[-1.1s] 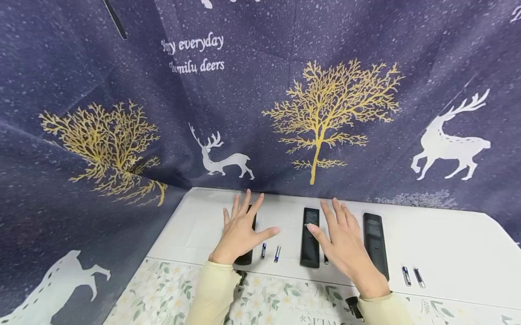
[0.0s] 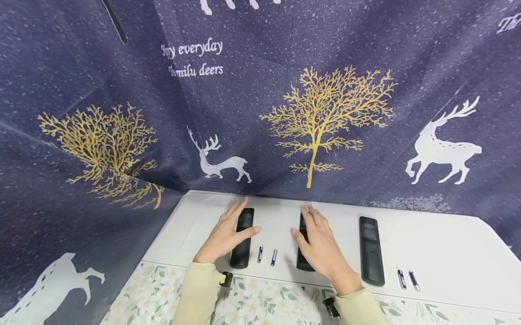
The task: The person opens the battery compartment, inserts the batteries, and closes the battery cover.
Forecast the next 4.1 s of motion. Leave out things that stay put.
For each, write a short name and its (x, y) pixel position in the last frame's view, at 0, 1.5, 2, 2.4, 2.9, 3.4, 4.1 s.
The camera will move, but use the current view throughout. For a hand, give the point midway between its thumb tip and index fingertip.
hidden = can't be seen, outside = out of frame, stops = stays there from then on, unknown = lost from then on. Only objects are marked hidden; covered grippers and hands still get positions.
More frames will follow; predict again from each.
black remote control: (243, 238) (243, 238) (243, 238) (242, 239) (243, 239) (245, 238) (250, 230)
black battery cover: (240, 254) (240, 254) (240, 254) (240, 254) (241, 254) (244, 254) (251, 247)
left hand: (252, 213) (242, 213) (239, 214) (240, 215) (242, 218) (243, 215) (243, 208)
right hand: (296, 218) (268, 225) (264, 225) (261, 225) (257, 225) (258, 224) (260, 221)

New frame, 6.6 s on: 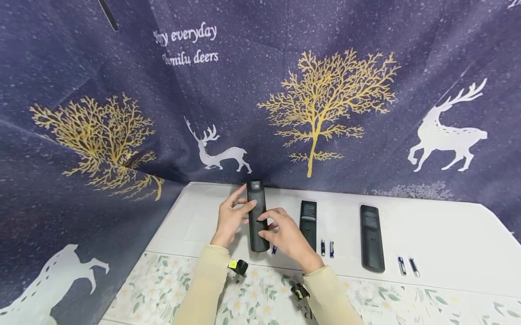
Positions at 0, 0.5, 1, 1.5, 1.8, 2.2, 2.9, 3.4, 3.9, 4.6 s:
black battery cover: (259, 234) (258, 233) (258, 232) (259, 233) (259, 232) (259, 232) (259, 231) (261, 227) (269, 219) (277, 212)
right hand: (257, 228) (256, 229) (256, 228) (258, 227) (258, 227) (258, 226) (258, 226) (260, 218) (269, 212) (279, 206)

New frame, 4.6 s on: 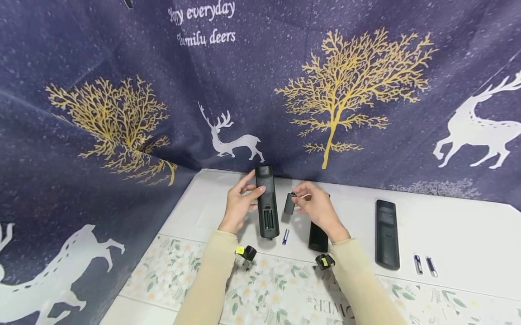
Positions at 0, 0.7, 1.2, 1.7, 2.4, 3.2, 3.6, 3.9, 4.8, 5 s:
black battery cover: (290, 204) (290, 208) (291, 212) (291, 212) (289, 215) (288, 217) (288, 211) stops
right hand: (292, 198) (294, 202) (295, 206) (294, 207) (294, 210) (294, 212) (286, 211) (280, 217) (272, 227) (270, 230)

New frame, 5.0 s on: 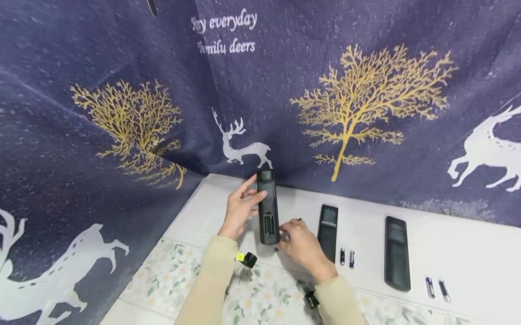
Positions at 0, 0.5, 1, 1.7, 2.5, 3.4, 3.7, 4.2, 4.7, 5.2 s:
blue and silver battery: (277, 247) (282, 241) (280, 242) (280, 243) (281, 242) (277, 247) (277, 244) (281, 239) (283, 229) (283, 223)
right hand: (277, 239) (276, 247) (277, 246) (280, 248) (279, 247) (281, 243) (280, 240) (283, 234) (285, 225) (285, 218)

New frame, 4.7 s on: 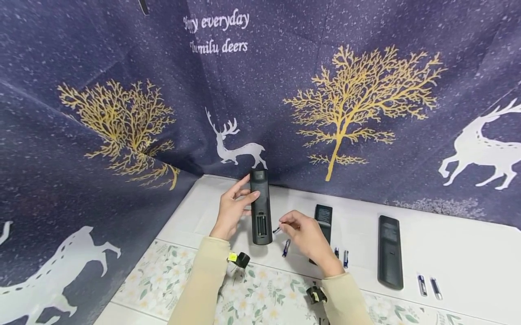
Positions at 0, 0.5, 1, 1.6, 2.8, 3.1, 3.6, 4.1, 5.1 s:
blue and silver battery: (278, 229) (277, 223) (278, 219) (267, 223) (262, 227) stops
right hand: (279, 225) (279, 218) (275, 216) (266, 222) (262, 221) (264, 215) (268, 201) stops

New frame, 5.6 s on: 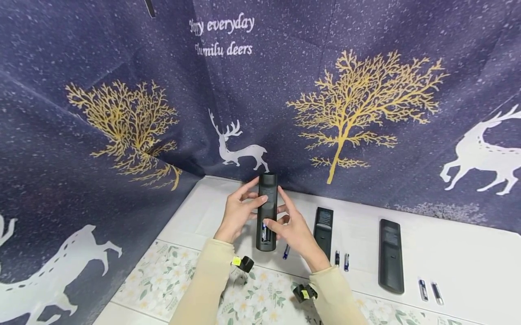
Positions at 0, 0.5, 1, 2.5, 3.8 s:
right hand: (272, 204) (273, 205) (273, 206) (277, 209) (290, 237)

